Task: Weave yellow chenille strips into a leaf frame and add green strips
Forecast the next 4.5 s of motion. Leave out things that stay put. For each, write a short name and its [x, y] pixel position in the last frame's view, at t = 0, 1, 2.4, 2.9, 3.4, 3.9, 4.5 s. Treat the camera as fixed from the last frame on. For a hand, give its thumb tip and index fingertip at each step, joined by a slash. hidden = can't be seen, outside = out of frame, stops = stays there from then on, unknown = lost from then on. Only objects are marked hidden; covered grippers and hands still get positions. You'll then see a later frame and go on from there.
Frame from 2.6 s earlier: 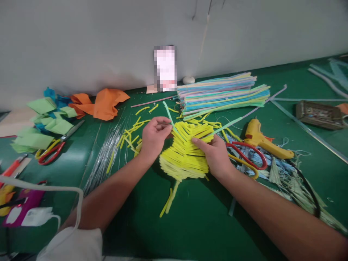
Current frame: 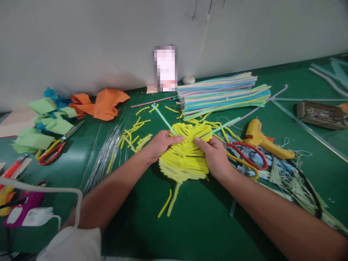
yellow woven chenille leaf: [185, 154] [184, 151] [183, 154] [184, 158] [185, 160] [186, 165] [184, 163]
light green chenille strip: [189, 141] [190, 138] [190, 139] [191, 140] [192, 140] [197, 139] [193, 137]
left hand: [187, 138]/[187, 140] [175, 133]/[174, 132] [179, 137]/[181, 140] [185, 142]/[180, 142] [184, 144]/[182, 144] [196, 144]/[197, 133] [195, 139]/[194, 140]
right hand: [193, 138]/[191, 135] [201, 134]/[197, 130] [196, 137]/[192, 131] [191, 140]/[183, 136] [191, 142]/[181, 136] [192, 143]/[182, 145] [188, 143]/[186, 139]

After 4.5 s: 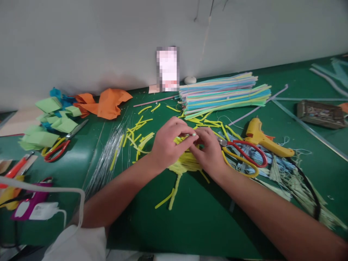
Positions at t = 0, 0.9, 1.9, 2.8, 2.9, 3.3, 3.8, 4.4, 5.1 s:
yellow woven chenille leaf: [186, 159] [182, 157] [185, 162] [186, 157] [186, 157] [185, 158] [186, 158] [184, 155] [186, 148]
light green chenille strip: [194, 135] [188, 137] [188, 134] [179, 133] [181, 131] [183, 130] [185, 137] [191, 143] [191, 136]
left hand: [197, 136]/[195, 137] [188, 125]/[185, 126] [191, 142]/[189, 138] [185, 140]/[187, 137] [187, 139]/[187, 136] [189, 137]/[186, 136] [186, 139]/[190, 137] [178, 136]/[182, 133] [177, 129]/[176, 127]
right hand: [189, 141]/[188, 137] [183, 146]/[188, 148] [187, 146]/[184, 147] [187, 139]/[180, 139] [187, 139]/[181, 140] [187, 140]/[183, 141] [186, 141]/[182, 140] [193, 143]/[192, 144] [198, 137]/[197, 140]

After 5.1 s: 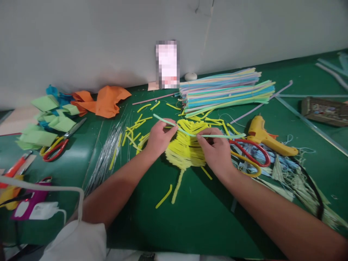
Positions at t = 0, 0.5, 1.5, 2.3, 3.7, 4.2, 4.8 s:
right hand: [198, 135]/[198, 138] [200, 134]/[202, 132] [190, 138]/[189, 133] [190, 139]/[190, 132] [191, 139]/[191, 128] [192, 138]/[192, 127] [192, 138]/[193, 125]

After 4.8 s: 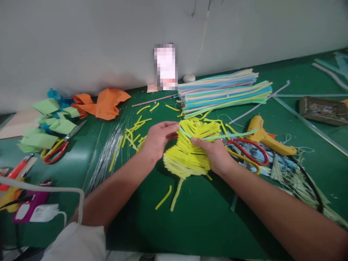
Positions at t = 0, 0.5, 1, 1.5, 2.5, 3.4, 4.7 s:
left hand: [182, 126]/[178, 125] [183, 127]/[179, 126] [185, 126]/[178, 127] [185, 126]/[179, 127] [190, 132]/[178, 135] [180, 127]/[177, 129] [185, 140]/[183, 133]
right hand: [190, 139]/[191, 126] [190, 139]/[192, 125] [189, 139]/[191, 126] [191, 136]/[191, 128] [191, 137]/[190, 130] [195, 134]/[194, 129] [208, 127]/[208, 134]

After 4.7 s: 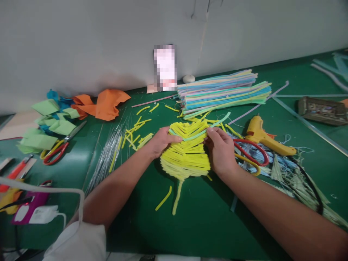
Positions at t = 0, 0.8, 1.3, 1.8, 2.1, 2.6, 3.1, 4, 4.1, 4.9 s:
right hand: [208, 128]/[208, 135] [210, 126]/[209, 135] [211, 127]/[202, 129] [208, 124]/[208, 132] [213, 127]/[213, 127] [211, 129]/[213, 125] [205, 131]/[207, 127] [202, 129]/[204, 140] [202, 129]/[204, 140] [194, 134]/[192, 136]

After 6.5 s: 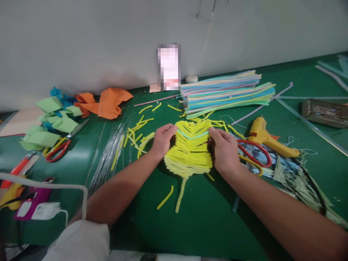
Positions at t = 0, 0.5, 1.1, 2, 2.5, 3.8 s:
yellow woven chenille leaf: [190, 149] [187, 139] [189, 143] [189, 143] [189, 142] [184, 157]
light green chenille strip: [191, 138] [186, 129] [189, 132] [190, 132] [190, 130] [190, 145]
left hand: [178, 126]/[174, 136] [171, 121]/[173, 124] [174, 124]/[173, 130] [176, 123]/[174, 130] [170, 119]/[172, 125] [186, 133]/[181, 132]
right hand: [209, 128]/[208, 136] [204, 130]/[202, 133] [206, 129]/[203, 135] [207, 128]/[206, 137] [205, 130]/[202, 138] [196, 138]/[198, 128]

